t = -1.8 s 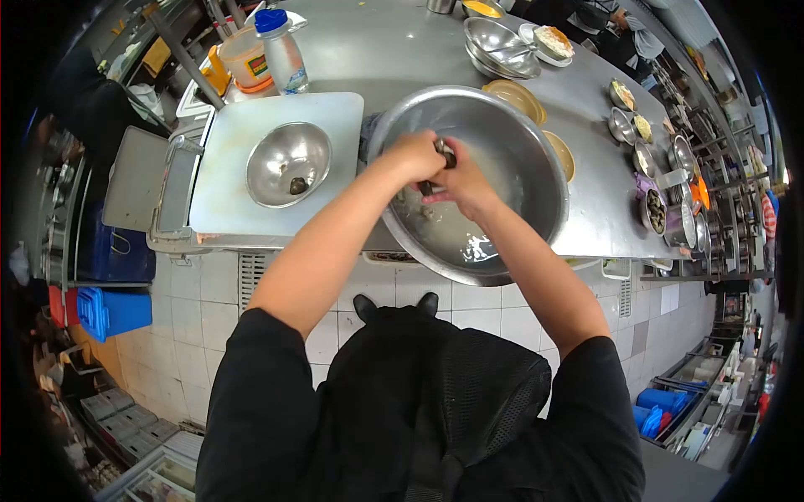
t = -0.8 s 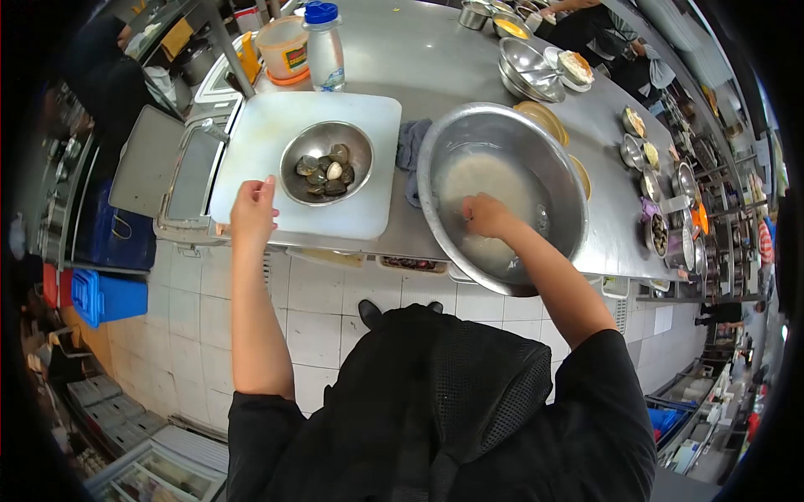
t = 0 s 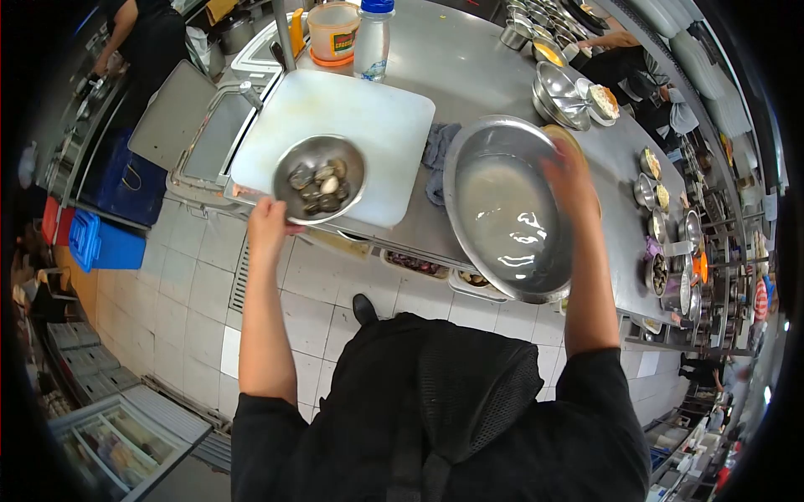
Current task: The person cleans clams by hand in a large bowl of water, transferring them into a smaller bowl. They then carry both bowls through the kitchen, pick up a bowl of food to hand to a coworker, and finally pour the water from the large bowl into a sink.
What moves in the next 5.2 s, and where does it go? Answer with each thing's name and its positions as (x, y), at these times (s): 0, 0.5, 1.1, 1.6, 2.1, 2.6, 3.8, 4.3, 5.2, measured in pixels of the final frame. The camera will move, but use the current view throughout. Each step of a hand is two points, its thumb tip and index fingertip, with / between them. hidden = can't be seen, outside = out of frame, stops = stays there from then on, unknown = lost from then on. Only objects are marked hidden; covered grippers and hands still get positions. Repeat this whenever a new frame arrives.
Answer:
large steel basin: (518, 208) (515, 206) (513, 205) (507, 210) (493, 213) (349, 219) (58, 297) (42, 280) (35, 234)
small steel bowl: (319, 179) (239, 303) (289, 215) (468, 95) (446, 89) (195, 148) hidden hidden hidden
handful of clams: (319, 187) (244, 307) (299, 225) (474, 103) (450, 92) (180, 178) hidden hidden hidden
left hand: (280, 202)/(283, 210) (227, 337)/(230, 340) (253, 253)/(259, 254) (437, 115)/(437, 116) (408, 114)/(411, 116) (170, 203)/(185, 205) (38, 343)/(39, 340) unknown
right hand: (543, 164)/(555, 143) (578, 249)/(572, 248) (566, 262)/(562, 257) (568, 264)/(564, 258) (560, 267)/(556, 262) (448, 260)/(449, 255) (52, 269)/(53, 267) (36, 255)/(38, 254) (31, 226)/(32, 224)

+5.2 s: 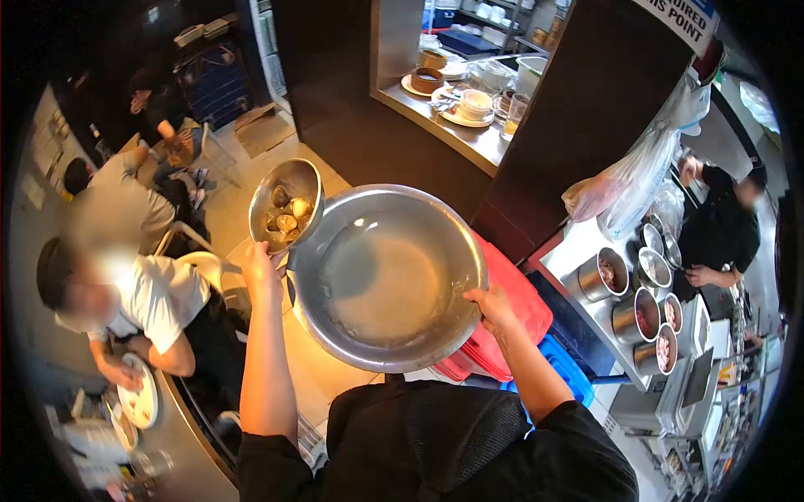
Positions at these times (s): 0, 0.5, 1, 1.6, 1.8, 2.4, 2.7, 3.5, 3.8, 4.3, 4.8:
large steel basin: (387, 277) (427, 280) (480, 301) (485, 299) (485, 301) (487, 302) (486, 304) (513, 350) (541, 409) (615, 466) (670, 451)
small steel bowl: (285, 206) (381, 176) (462, 201) (414, 209) (415, 224) (474, 235) (487, 218) (519, 254) (566, 324) (662, 417) (712, 407)
handful of clams: (286, 215) (376, 182) (459, 205) (409, 214) (410, 228) (470, 238) (481, 223) (517, 258) (563, 327) (659, 419) (709, 408)
left hand: (261, 241)/(265, 238) (349, 194)/(355, 196) (430, 204)/(432, 206) (376, 200)/(377, 207) (378, 210)/(379, 218) (441, 220)/(435, 229) (454, 210)/(450, 219) (488, 244)/(488, 249) (540, 313)/(538, 317) (652, 404)/(649, 409) (708, 394)/(704, 397)
right hand: (466, 293)/(462, 286) (478, 330)/(477, 326) (514, 357)/(513, 352) (525, 349)/(522, 346) (531, 350)/(523, 351) (517, 356)/(523, 354) (517, 358)/(523, 357) (543, 410)/(547, 410) (565, 458)/(566, 454) outside (674, 483)/(674, 483)

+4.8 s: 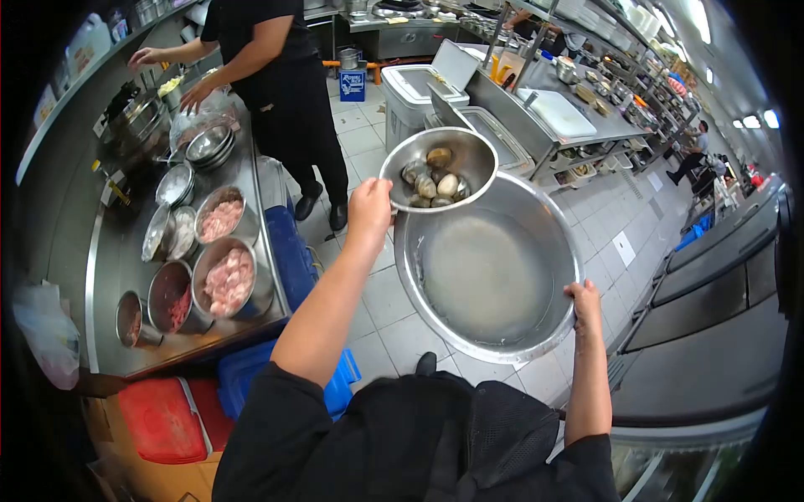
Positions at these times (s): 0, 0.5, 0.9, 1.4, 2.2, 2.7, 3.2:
large steel basin: (489, 267) (484, 118) (458, 77) (416, 46) (324, 26) (264, 35) (233, 51)
small steel bowl: (438, 169) (441, 37) (420, 17) (380, 3) (294, 11) (237, 25) (203, 42)
handful of clams: (433, 179) (434, 40) (416, 18) (378, 5) (294, 13) (238, 26) (203, 42)
left hand: (385, 180)/(390, 190) (409, 40)/(412, 45) (397, 18)/(400, 23) (363, 7)/(366, 9) (284, 18)/(286, 19) (233, 29)/(234, 31) (202, 43)/(202, 47)
right hand: (569, 285)/(571, 279) (543, 126)/(546, 126) (503, 77)/(506, 79) (451, 38)/(452, 38) (348, 11)/(348, 11) (282, 18)/(281, 20) (250, 38)/(249, 39)

